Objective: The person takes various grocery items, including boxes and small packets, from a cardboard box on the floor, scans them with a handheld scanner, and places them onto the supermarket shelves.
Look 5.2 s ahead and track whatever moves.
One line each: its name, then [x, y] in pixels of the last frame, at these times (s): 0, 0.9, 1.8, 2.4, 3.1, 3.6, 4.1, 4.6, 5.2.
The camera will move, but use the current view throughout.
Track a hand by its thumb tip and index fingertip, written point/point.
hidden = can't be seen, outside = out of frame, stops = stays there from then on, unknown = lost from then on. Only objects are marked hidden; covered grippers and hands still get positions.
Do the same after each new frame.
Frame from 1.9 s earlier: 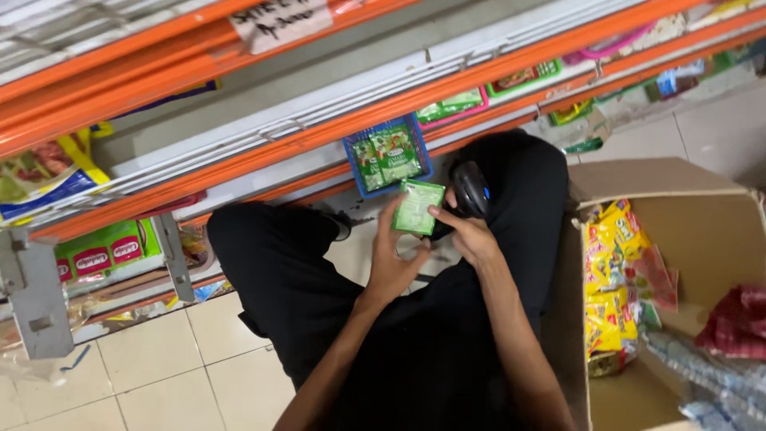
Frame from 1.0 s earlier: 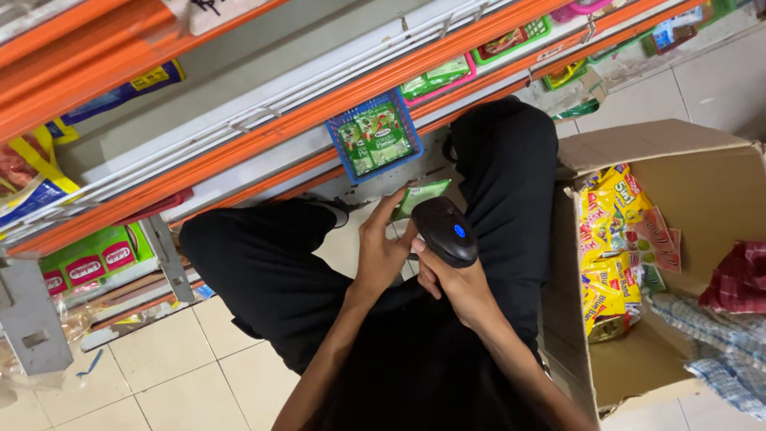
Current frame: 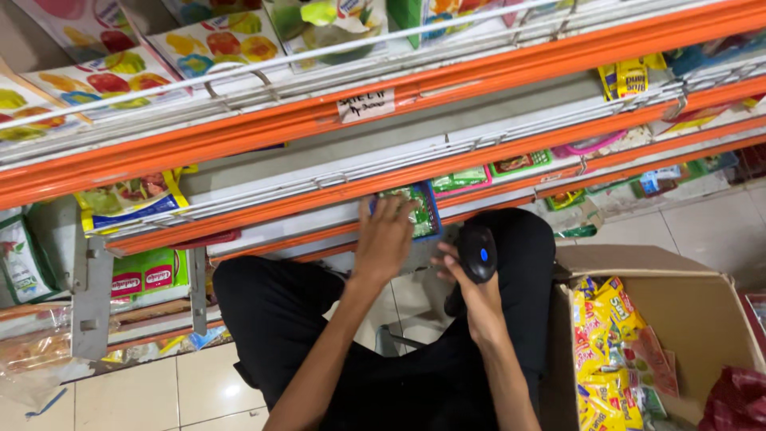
black handheld barcode scanner: [476, 253] [650, 330] [589, 379] [627, 335] [467, 325] [482, 295] [469, 295] [511, 295] [546, 330]
green mayonnaise sachet: hidden hidden hidden [557, 300] [390, 272] [407, 222] [407, 216] [419, 219] [428, 223]
left hand: [407, 225]/[413, 206] [587, 299]/[601, 277] [619, 380]/[628, 378] [551, 323]/[548, 297] [401, 282]/[396, 258] [415, 238]/[409, 223] [433, 233]/[422, 217] [437, 239]/[427, 208] [494, 262]/[488, 222]
right hand: [449, 258]/[450, 241] [596, 316]/[602, 308] [578, 392]/[583, 374] [589, 332]/[579, 330] [436, 339]/[438, 350] [452, 300]/[454, 280] [432, 284]/[434, 265] [484, 304]/[489, 283] [517, 335]/[519, 320]

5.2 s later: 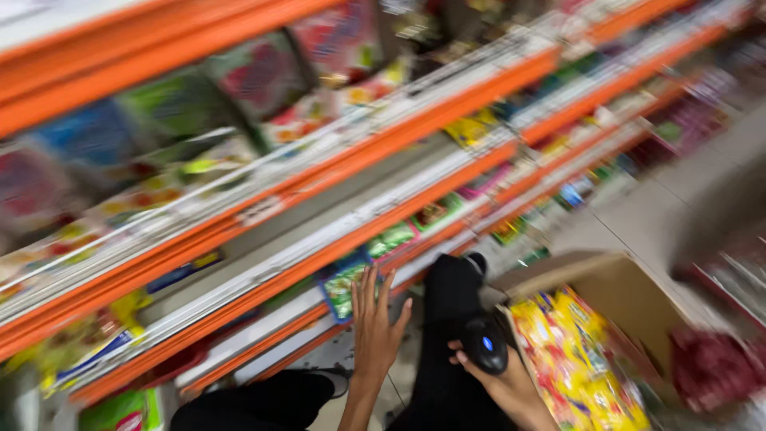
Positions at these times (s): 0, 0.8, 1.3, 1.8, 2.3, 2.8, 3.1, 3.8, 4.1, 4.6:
black handheld barcode scanner: [483, 342] [533, 387] [547, 401] [578, 382] [558, 395] [611, 334] [431, 319] [437, 382] [440, 392] [433, 356]
green mayonnaise sachet: hidden hidden hidden hidden hidden [543, 349] [372, 319] [367, 334] [371, 339] [366, 331]
left hand: [410, 302]/[391, 271] [574, 409]/[561, 394] [586, 418]/[579, 398] [583, 412]/[567, 415] [586, 404]/[572, 402] [541, 380]/[551, 334] [375, 321]/[366, 302] [362, 321]/[394, 316] [360, 322]/[403, 307] [350, 325]/[368, 293]
right hand: [462, 357]/[460, 342] [531, 411]/[536, 399] [549, 413]/[549, 388] [573, 397]/[579, 386] [566, 419]/[568, 401] [566, 360]/[569, 344] [417, 342]/[426, 348] [420, 410]/[427, 414] [420, 414]/[428, 424] [410, 379]/[415, 380]

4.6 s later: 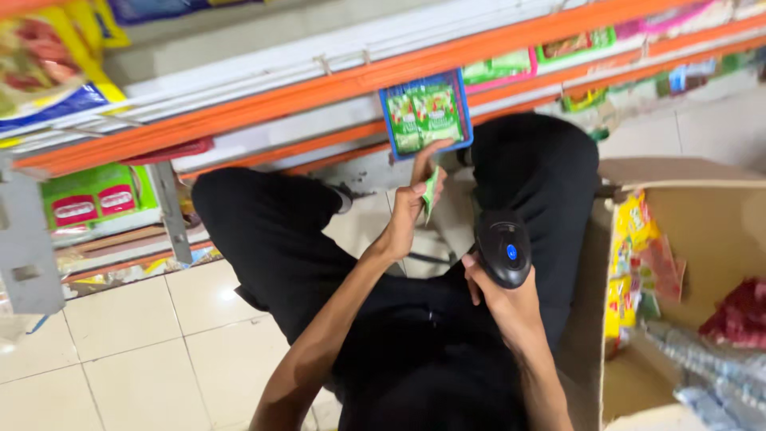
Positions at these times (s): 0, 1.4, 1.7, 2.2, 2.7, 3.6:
black handheld barcode scanner: [503, 248] [742, 298] [654, 317] [556, 295] [672, 309] [393, 262]
red and yellow sachet: hidden hidden hidden hidden [626, 290] [323, 186]
left hand: [418, 178]/[447, 147] [647, 267]/[695, 245] [621, 293]/[633, 279] [615, 297]/[619, 281] [640, 311]/[710, 285] [339, 216]/[339, 198]
right hand: [464, 261]/[469, 264] [689, 273]/[689, 281] [625, 320]/[632, 322] [547, 309]/[576, 286] [622, 313]/[642, 300] [371, 289]/[399, 295]

